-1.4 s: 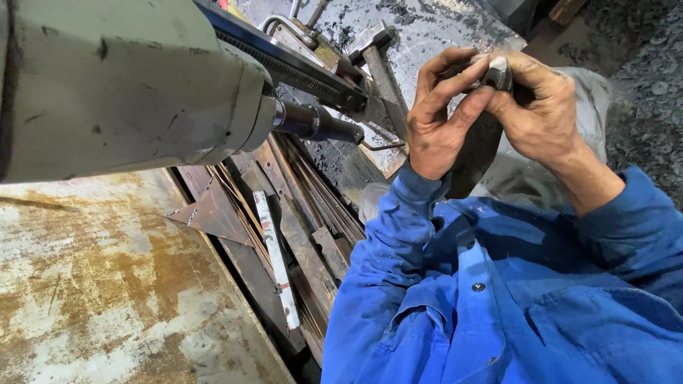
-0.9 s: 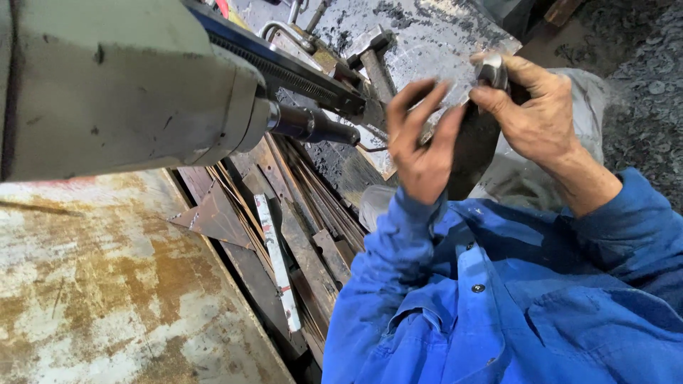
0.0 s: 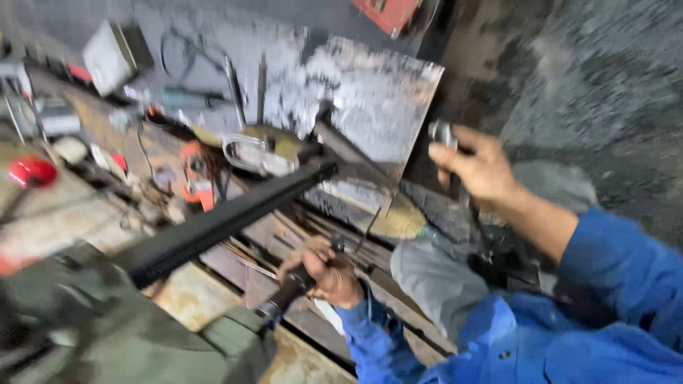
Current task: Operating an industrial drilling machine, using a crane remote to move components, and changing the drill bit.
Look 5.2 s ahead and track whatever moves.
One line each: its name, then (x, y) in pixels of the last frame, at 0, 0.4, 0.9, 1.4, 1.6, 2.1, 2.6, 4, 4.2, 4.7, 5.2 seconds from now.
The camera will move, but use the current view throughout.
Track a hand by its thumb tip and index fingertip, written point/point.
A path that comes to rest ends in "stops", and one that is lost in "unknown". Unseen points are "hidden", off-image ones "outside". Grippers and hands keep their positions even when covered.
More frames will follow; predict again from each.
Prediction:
large steel twist drill bit: (457, 176) (633, 316) outside hidden hidden hidden hidden hidden hidden outside outside
left hand: (308, 253)/(297, 262) (312, 259)/(307, 254) (284, 236)/(327, 229) (358, 10)/(409, 37) outside unknown
right hand: (435, 150)/(431, 142) (628, 199)/(590, 204) outside unknown

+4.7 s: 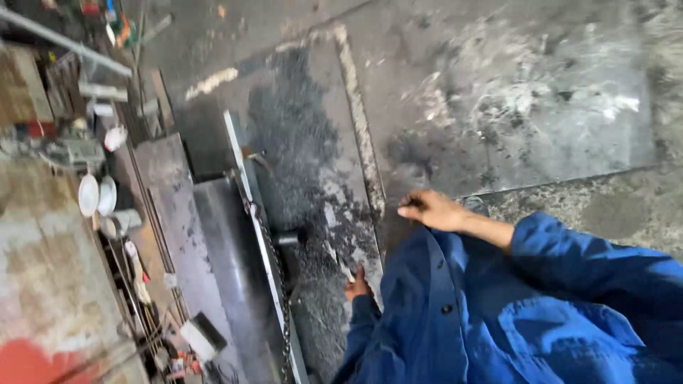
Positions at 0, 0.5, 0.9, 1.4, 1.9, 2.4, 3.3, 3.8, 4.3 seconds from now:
large steel twist drill bit: (345, 271) (285, 124) outside outside outside outside outside outside outside
left hand: (362, 272)/(360, 281) (294, 120)/(295, 135) outside outside outside outside outside outside outside
right hand: (402, 218)/(403, 215) outside outside outside outside outside outside outside outside

